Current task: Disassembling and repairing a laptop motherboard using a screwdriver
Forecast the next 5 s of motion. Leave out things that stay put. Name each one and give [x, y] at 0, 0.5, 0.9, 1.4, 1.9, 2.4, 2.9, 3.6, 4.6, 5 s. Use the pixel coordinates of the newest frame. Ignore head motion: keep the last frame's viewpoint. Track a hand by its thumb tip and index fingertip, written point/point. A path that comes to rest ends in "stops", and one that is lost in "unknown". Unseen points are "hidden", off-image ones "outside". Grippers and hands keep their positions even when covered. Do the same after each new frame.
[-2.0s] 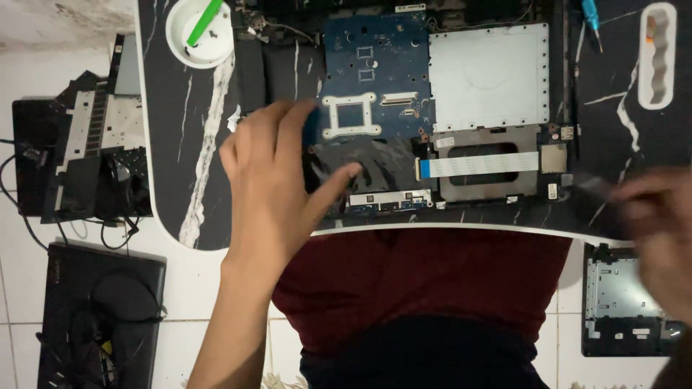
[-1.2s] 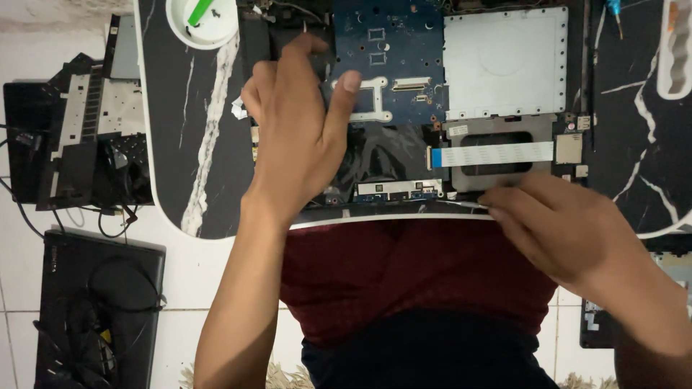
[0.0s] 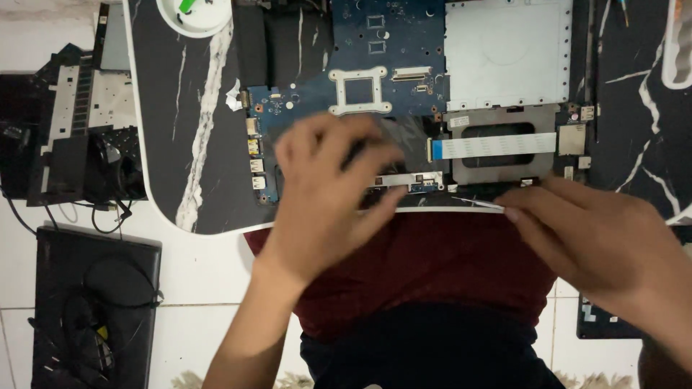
thin metal pry tool: [491, 205] [486, 202] [474, 195] [473, 191] [478, 190] [478, 189] [477, 190] [471, 192] [463, 198] [459, 202]
left hand: [402, 180]/[387, 150] [409, 184]/[408, 196] [404, 185]/[407, 191] [400, 190]/[403, 195] [388, 161]/[386, 112] [398, 208]/[363, 69] [406, 200]/[360, 71] [405, 197]/[359, 68] [407, 197]/[357, 66] [409, 199]/[359, 73]
right hand: [515, 220]/[503, 199] [510, 222]/[497, 197] [512, 206]/[479, 182] [500, 199]/[476, 178] [503, 208]/[494, 193] [500, 194]/[487, 190] [498, 198]/[487, 190] [490, 203]/[480, 192] [483, 208]/[469, 190] [483, 214]/[469, 196]

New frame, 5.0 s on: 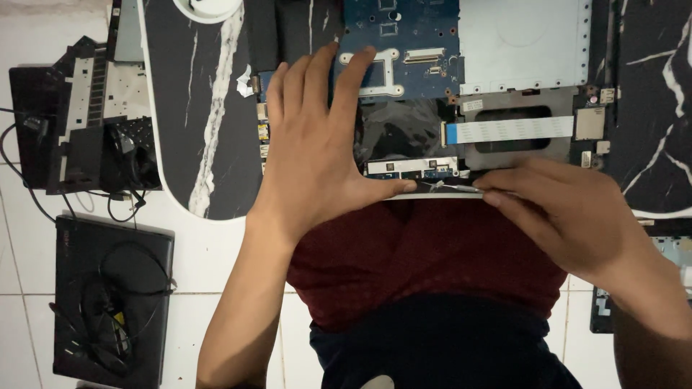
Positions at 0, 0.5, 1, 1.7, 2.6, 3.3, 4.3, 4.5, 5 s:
thin metal pry tool: [470, 190] [490, 190] [488, 175] [478, 185] [475, 186] [473, 183] [474, 183] [474, 181] [503, 192]
left hand: [419, 187]/[369, 56] [404, 171]/[383, 65] [430, 187]/[428, 175] [436, 193]/[430, 172] [434, 197]/[430, 170] [428, 206]/[431, 169] [435, 156]/[428, 159] [432, 149]/[426, 161] [398, 155]/[403, 143]
right hand: [494, 202]/[481, 183] [510, 208]/[501, 185] [504, 194]/[494, 168] [498, 198]/[486, 177] [499, 199]/[485, 177] [497, 195]/[485, 175] [498, 196]/[484, 173] [495, 193]/[482, 173] [533, 195]/[516, 181]

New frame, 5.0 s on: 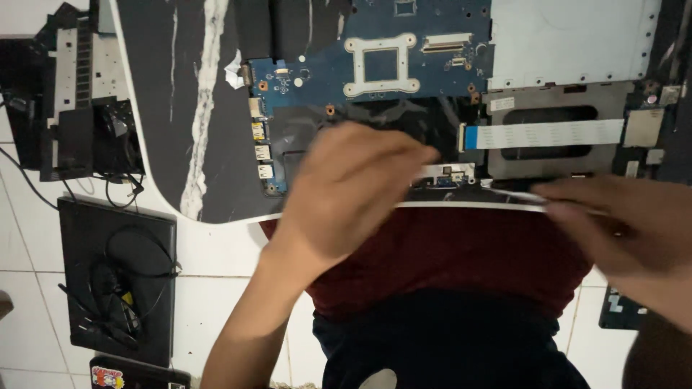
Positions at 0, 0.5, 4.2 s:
left hand: [413, 168]/[420, 156] [377, 207]/[368, 194] [213, 183]/[226, 155]
right hand: [564, 203]/[544, 185] [565, 220]/[545, 194] [531, 221]/[531, 225]

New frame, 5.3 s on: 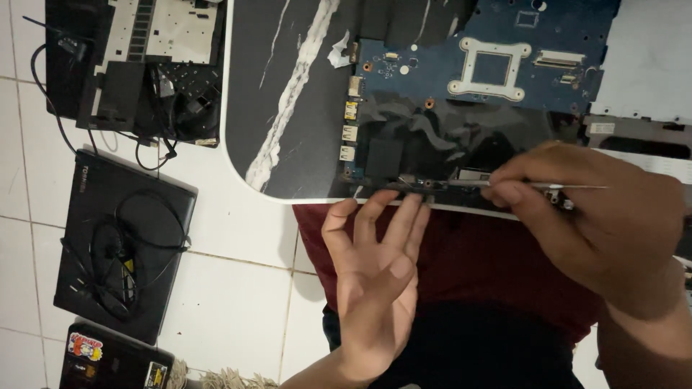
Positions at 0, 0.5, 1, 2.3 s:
thin metal pry tool: [484, 183] [494, 183] [476, 185] [588, 224]
left hand: [401, 258]/[359, 203] [384, 254]/[358, 209] [383, 255]/[359, 211] [443, 275]/[394, 223]
right hand: [500, 185]/[493, 177] [485, 192]/[480, 181] [482, 191]/[472, 184] [602, 237]/[587, 232]

